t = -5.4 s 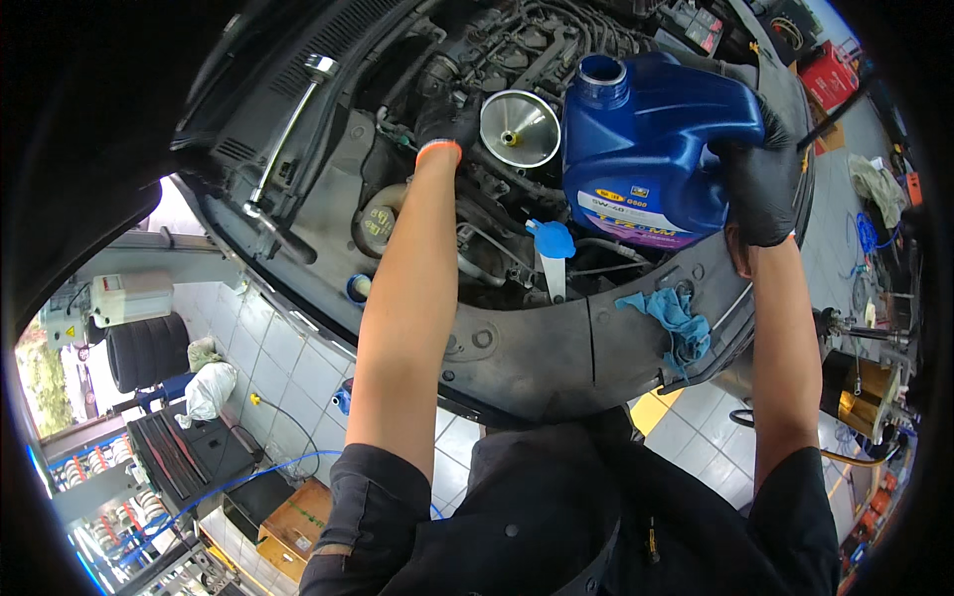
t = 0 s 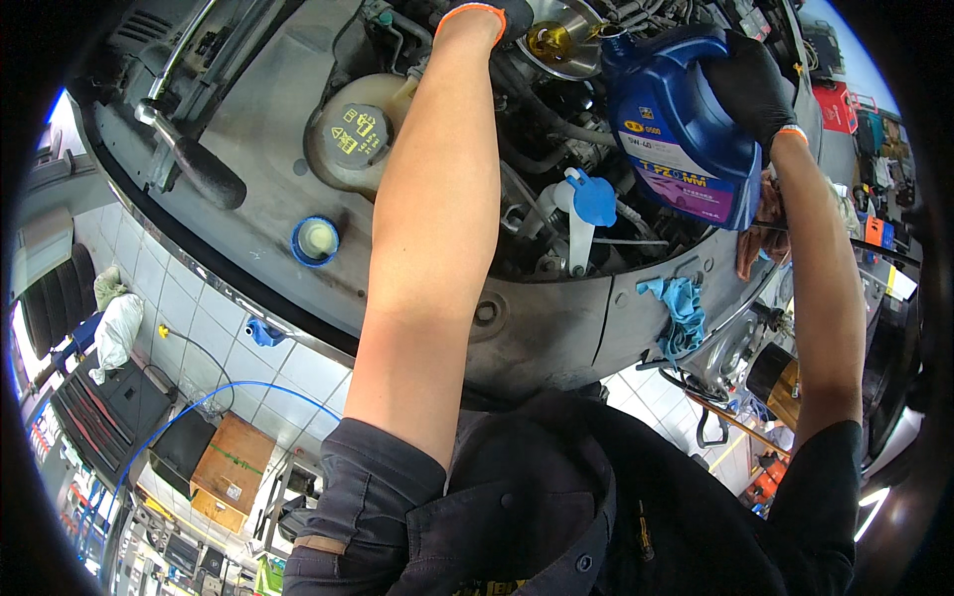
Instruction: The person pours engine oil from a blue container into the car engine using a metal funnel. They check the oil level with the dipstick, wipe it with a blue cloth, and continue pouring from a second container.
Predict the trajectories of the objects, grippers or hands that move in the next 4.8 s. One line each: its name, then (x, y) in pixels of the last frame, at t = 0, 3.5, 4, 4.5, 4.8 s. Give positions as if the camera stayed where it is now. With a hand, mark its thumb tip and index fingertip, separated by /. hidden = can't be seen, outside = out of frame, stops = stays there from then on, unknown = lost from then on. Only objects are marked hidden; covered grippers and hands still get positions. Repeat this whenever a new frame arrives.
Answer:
right hand: (708, 53)/(710, 42) (729, 78)/(732, 66) (737, 87)/(739, 70) (746, 92)/(748, 73) (744, 98)/(744, 75)

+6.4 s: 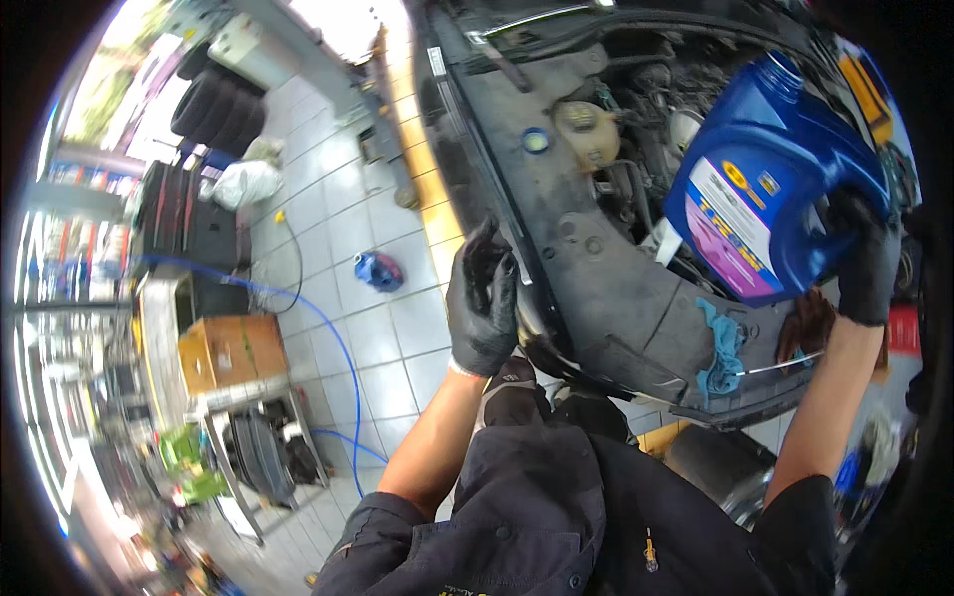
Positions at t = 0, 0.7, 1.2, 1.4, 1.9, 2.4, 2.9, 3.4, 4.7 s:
large blue engine oil jug: (768, 186) (349, 343) (432, 299) (450, 291) (458, 300) stops
oil dipstick with orange-yellow handle: (790, 361) (790, 361) (790, 361) (790, 361) (790, 361) (790, 361) (790, 361) (817, 356) (760, 330)
blue wiping cloth: (720, 372) (720, 372) (720, 372) (720, 372) (720, 372) (720, 372) (720, 372) (724, 368) (731, 485)
left hand: (504, 266)/(486, 233) (369, 501)/(375, 509) (404, 564)/(407, 575) (408, 561)/(410, 573) (384, 499)/(381, 507) (494, 393)/(504, 381) (670, 390)/(670, 376) (722, 385)/(712, 345) (709, 456)/(725, 440)
right hand: (847, 192)/(848, 172) (371, 328)/(367, 294) (437, 293)/(440, 289) (457, 293)/(461, 288) (462, 326)/(468, 318) (533, 449)/(537, 435) (856, 367)/(870, 342) (858, 352)/(861, 340) (764, 465)/(785, 448)

